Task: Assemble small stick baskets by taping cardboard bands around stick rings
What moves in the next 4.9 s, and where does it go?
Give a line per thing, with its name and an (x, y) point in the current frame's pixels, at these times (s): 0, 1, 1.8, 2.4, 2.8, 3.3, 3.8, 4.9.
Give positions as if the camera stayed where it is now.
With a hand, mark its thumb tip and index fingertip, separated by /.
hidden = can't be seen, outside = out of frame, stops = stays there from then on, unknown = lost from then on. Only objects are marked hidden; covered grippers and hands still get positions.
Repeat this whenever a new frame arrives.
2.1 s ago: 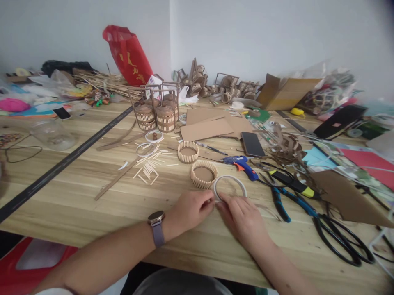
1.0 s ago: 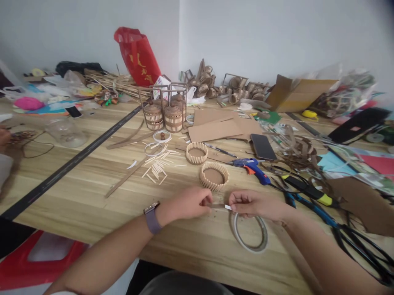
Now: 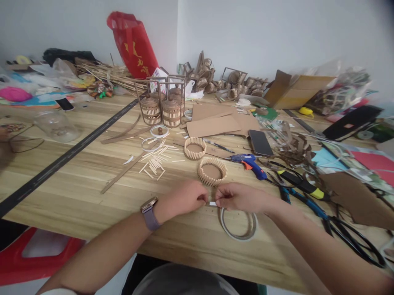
roll of white double-sided tape: (238, 221) (235, 221) (235, 221) (232, 220) stops
right hand: (217, 206)/(222, 208) (218, 205)/(218, 208) (215, 204)/(216, 208) (212, 202)/(213, 207) stops

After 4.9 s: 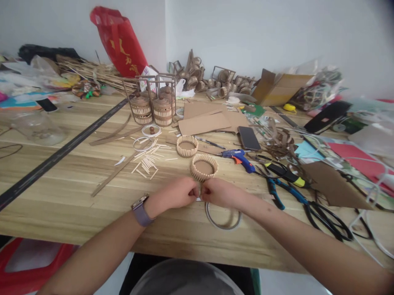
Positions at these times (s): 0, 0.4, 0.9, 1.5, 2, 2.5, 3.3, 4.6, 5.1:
roll of white double-sided tape: (223, 212) (222, 213) (222, 213) (222, 212) (223, 212) (222, 212) (220, 214) (238, 215) (242, 214)
narrow cardboard strip: (200, 199) (256, 196) (256, 196) (256, 196) (257, 196) (257, 195) (256, 196) (212, 199) (215, 199)
right hand: (205, 197)/(204, 202) (204, 197)/(204, 202) (203, 197)/(204, 201) (204, 197)/(204, 202) (204, 197)/(205, 202) (204, 197)/(204, 201) (203, 198)/(203, 200) (218, 199)/(221, 203) (224, 199)/(228, 203)

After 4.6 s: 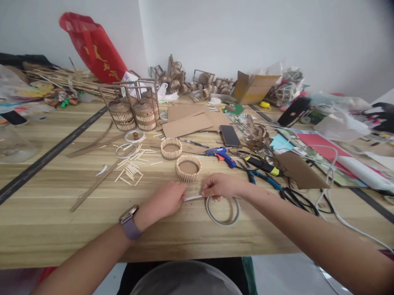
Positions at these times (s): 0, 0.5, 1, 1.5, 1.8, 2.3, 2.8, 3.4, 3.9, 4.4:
left hand: (182, 194)/(182, 199) (182, 196)/(189, 199) (182, 196)/(190, 201) (182, 197)/(193, 201) (182, 197)/(194, 200) (181, 197)/(195, 200) (185, 191)/(190, 191) (192, 198)/(192, 205) unknown

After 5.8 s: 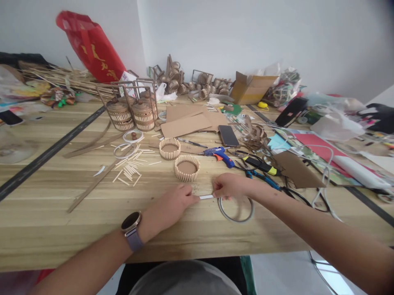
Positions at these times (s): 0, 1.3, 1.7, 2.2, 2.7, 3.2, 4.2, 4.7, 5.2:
roll of white double-sided tape: (236, 206) (224, 209) (226, 206) (239, 205) (240, 205) (239, 206) (226, 210) (233, 209) (247, 212)
narrow cardboard strip: (207, 197) (199, 198) (200, 197) (203, 197) (203, 197) (204, 197) (169, 196) (170, 197) (202, 198)
left hand: (189, 198)/(200, 203) (190, 202)/(194, 208) (192, 203)/(192, 207) (192, 203)/(192, 208) (191, 203)/(192, 208) (193, 203)/(196, 202) (194, 205)/(197, 207) (194, 204)/(199, 205) (195, 204)/(198, 203)
right hand: (216, 197)/(219, 199) (205, 197)/(211, 203) (206, 195)/(216, 200) (218, 198)/(225, 198) (220, 196)/(225, 198) (222, 196)/(226, 201) (209, 197)/(213, 203) (215, 198)/(218, 201) (228, 200)/(232, 203)

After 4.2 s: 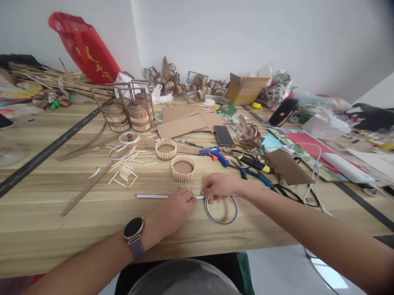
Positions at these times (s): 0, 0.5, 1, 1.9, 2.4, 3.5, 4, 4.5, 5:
roll of white double-sided tape: (221, 208) (228, 207) (242, 209) (241, 208) (206, 191) (200, 190) (197, 183) (218, 170) (217, 175)
narrow cardboard strip: (165, 197) (167, 197) (198, 197) (197, 197) (153, 195) (153, 185) (151, 181) (182, 171) (186, 184)
left hand: (190, 204)/(193, 206) (190, 203)/(195, 204) (191, 203)/(195, 203) (189, 201)/(191, 203) (197, 194)/(198, 193) (189, 195)/(188, 205) (183, 189)/(183, 202) (177, 172)/(182, 172) (188, 186)/(193, 173)
right hand: (205, 196)/(209, 202) (211, 197)/(214, 200) (224, 199)/(228, 201) (226, 194)/(226, 199) (206, 191)/(203, 195) (202, 196)/(193, 188) (198, 198)/(195, 197) (216, 179)/(213, 182) (192, 184)/(189, 184)

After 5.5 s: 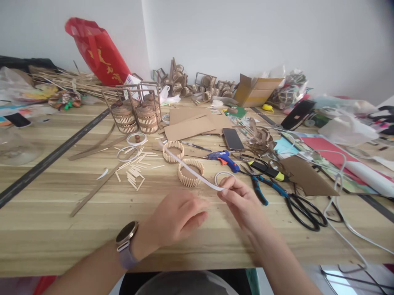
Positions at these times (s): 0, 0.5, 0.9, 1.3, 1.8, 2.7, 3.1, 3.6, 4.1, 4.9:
narrow cardboard strip: (191, 170) (196, 171) (190, 171) (191, 175) (191, 176) (190, 172) (172, 161) stops
black-handled scissors: (303, 208) (303, 208) (303, 208) (303, 208) (296, 207) (280, 202) (195, 193) stops
left hand: (203, 214)/(208, 207) (195, 190)/(200, 179) (195, 192)/(198, 175) (194, 192)/(197, 176) (194, 191)/(195, 175) (195, 191)/(194, 170) (184, 175)/(174, 154) (183, 175)/(173, 154) (181, 177)/(176, 154) (180, 178)/(174, 156)
right hand: (218, 190)/(224, 195) (206, 207)/(213, 213) (198, 220)/(206, 225) (196, 228)/(204, 234) (287, 204)/(286, 203) (267, 211)/(262, 192) (197, 198)/(187, 195) (193, 200)/(184, 201) (193, 202)/(187, 208) (193, 207)/(185, 206)

